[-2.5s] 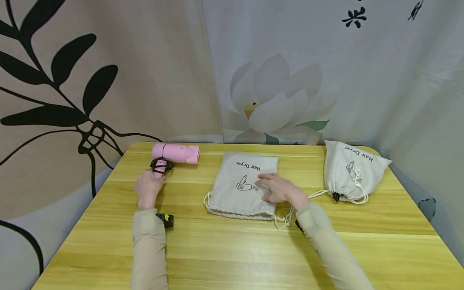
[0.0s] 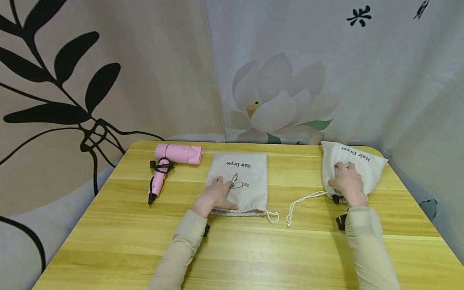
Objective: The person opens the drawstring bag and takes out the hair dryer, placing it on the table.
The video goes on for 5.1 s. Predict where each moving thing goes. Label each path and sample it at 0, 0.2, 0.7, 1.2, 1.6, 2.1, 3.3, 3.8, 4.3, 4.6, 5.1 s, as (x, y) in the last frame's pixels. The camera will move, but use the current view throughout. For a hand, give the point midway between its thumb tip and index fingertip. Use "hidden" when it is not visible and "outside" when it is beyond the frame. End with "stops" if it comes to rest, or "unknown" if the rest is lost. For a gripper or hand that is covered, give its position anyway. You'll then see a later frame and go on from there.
beige drawstring bag: (237, 183) (235, 182) (229, 177) (226, 176) stops
beige drawstring bag: (350, 170) (346, 170) (333, 170) (318, 170) (307, 170) (294, 170) (287, 168) stops
white hair dryer with black cord: (336, 198) (334, 199) (324, 200) (315, 201) (306, 202) (293, 202) (285, 194) stops
left hand: (232, 194) (230, 192) (223, 188) unknown
right hand: (329, 173) (325, 173) (313, 174) (300, 175) (291, 175) (277, 175) (285, 192) (286, 192) (286, 189) (287, 186) (287, 184)

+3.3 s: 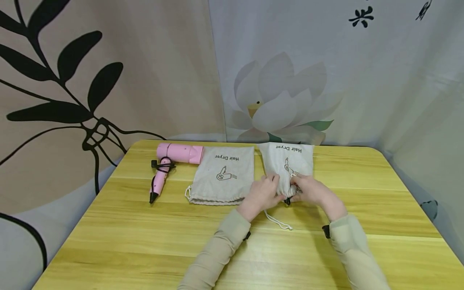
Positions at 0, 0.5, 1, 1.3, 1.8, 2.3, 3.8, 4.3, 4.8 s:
right hand: (286, 192) (287, 192) (287, 189) (288, 186) (288, 184) (290, 184) (294, 185) stops

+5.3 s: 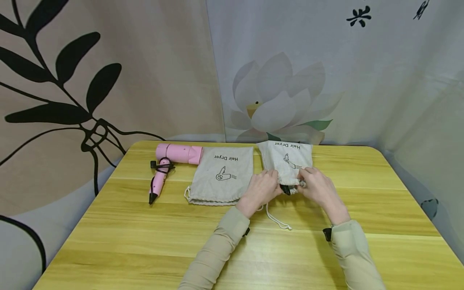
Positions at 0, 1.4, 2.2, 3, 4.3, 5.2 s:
right hand: (296, 184) (297, 185) (302, 184) (304, 184) (310, 185) (312, 184)

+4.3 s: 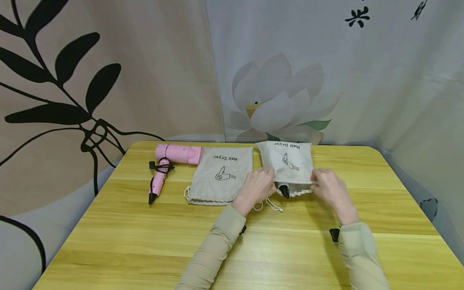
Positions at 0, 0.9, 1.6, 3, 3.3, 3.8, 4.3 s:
right hand: (309, 184) (311, 183) (313, 184) (315, 187) (313, 189) (297, 196) (282, 195)

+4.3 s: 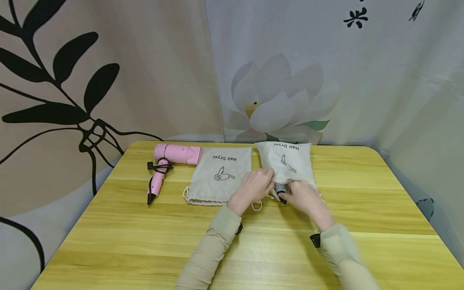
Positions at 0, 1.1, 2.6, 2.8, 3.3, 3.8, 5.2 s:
beige drawstring bag: (287, 168) (287, 168) (287, 168) (288, 168) (287, 170) (287, 173) (290, 178)
white hair dryer with black cord: (281, 188) (279, 187) (290, 189) (293, 191) (300, 195) (309, 198) (319, 195)
left hand: (268, 180) (268, 187) (269, 187) (270, 187) (272, 189) (279, 197) (250, 169)
right hand: (281, 196) (276, 188) (287, 192) (290, 195) (297, 199) (307, 203) (311, 197)

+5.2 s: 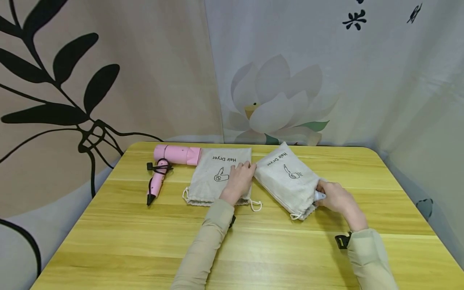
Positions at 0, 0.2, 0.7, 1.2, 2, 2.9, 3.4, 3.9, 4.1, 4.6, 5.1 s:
white hair dryer with black cord: (318, 196) (320, 196) (321, 196) (325, 198) (330, 201) (334, 203) (336, 205) (333, 203) (331, 203) (327, 201) (325, 201)
left hand: (249, 169) (248, 169) (249, 172) (248, 172) (247, 174) (247, 175) (247, 176) (250, 177) (259, 178) (269, 184) (268, 187)
right hand: (310, 198) (311, 198) (313, 199) (316, 200) (324, 203) (334, 207) (340, 208) (334, 205) (328, 204) (322, 201) (322, 203)

